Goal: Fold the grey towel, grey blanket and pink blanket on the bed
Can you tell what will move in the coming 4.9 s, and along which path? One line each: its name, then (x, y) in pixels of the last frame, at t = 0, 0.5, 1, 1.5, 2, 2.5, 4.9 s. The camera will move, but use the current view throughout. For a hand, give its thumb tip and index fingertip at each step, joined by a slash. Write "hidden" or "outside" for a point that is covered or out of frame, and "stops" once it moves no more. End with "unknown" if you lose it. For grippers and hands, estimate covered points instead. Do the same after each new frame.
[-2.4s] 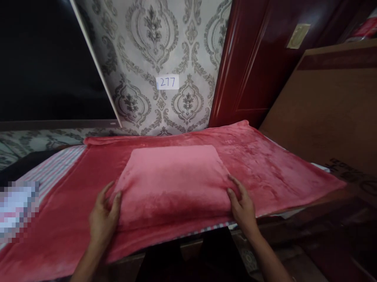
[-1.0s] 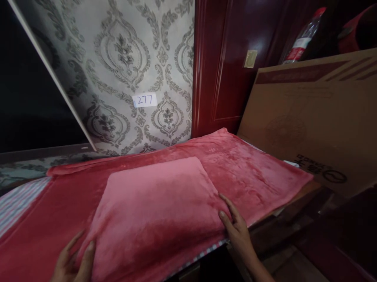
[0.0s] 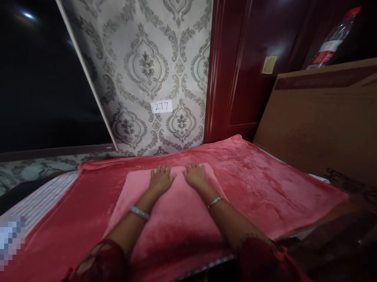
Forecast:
left hand: (173, 173)/(170, 166) (173, 178)/(169, 169) (152, 177)/(148, 172) (149, 176)/(147, 173) (142, 183)/(138, 171) (118, 273)/(127, 243) (133, 176)/(134, 177)
right hand: (184, 168)/(185, 166) (184, 173)/(185, 171) (199, 171)/(201, 168) (199, 172)/(201, 169) (209, 178)/(209, 169) (237, 242)/(227, 217) (203, 169)/(202, 170)

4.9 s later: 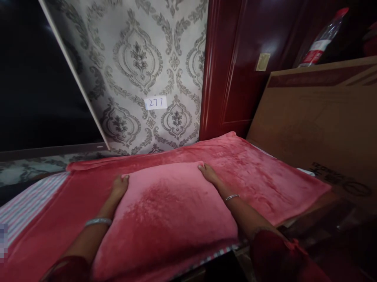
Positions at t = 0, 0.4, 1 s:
right hand: (198, 166)/(197, 167) (183, 161)/(184, 157) (181, 171)/(182, 168)

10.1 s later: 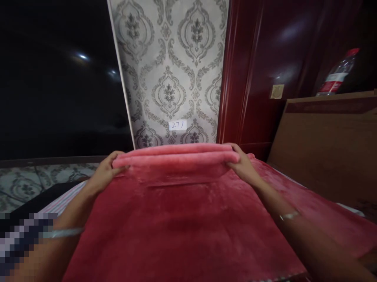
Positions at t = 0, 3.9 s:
folded pink blanket: (177, 163) (183, 212)
left hand: (130, 167)/(128, 159) (145, 200)/(142, 202)
right hand: (222, 160)/(222, 147) (222, 205)/(221, 193)

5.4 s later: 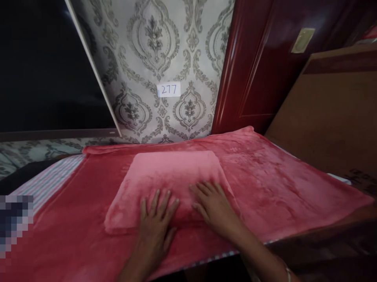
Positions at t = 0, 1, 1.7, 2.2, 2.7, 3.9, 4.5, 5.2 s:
left hand: (170, 222)/(179, 200) (178, 230)/(190, 208) (169, 201)/(169, 183) (169, 199)/(168, 182) (170, 201)/(166, 181) (155, 164)/(155, 156) (170, 207)/(172, 187) (171, 207)/(173, 188)
right hand: (192, 203)/(187, 187) (186, 170)/(183, 157) (193, 159)/(193, 153) (198, 154)/(201, 147) (182, 176)/(183, 164) (167, 206)/(160, 191) (168, 174)/(165, 164) (195, 158)/(197, 153)

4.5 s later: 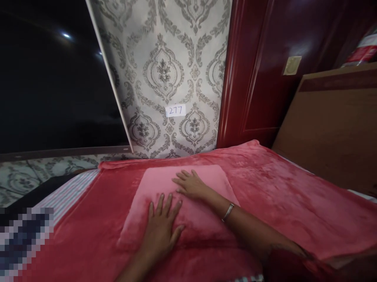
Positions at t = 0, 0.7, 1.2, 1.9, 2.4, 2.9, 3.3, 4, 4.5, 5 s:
left hand: (179, 222)/(181, 201) (180, 223)/(181, 203) (182, 222)/(181, 202) (145, 230)/(146, 213) (144, 230)/(146, 213) (143, 231)/(145, 213) (142, 231)/(144, 212) (142, 233)/(141, 214) (174, 192)/(179, 181) (161, 168)/(160, 164)
right hand: (177, 189)/(173, 178) (202, 172)/(204, 167) (206, 212)/(204, 195) (197, 211)/(196, 193) (199, 197)/(197, 183) (193, 193)/(190, 178) (184, 184)/(184, 173) (160, 237)/(151, 214) (156, 247)/(148, 220) (159, 234)/(151, 215)

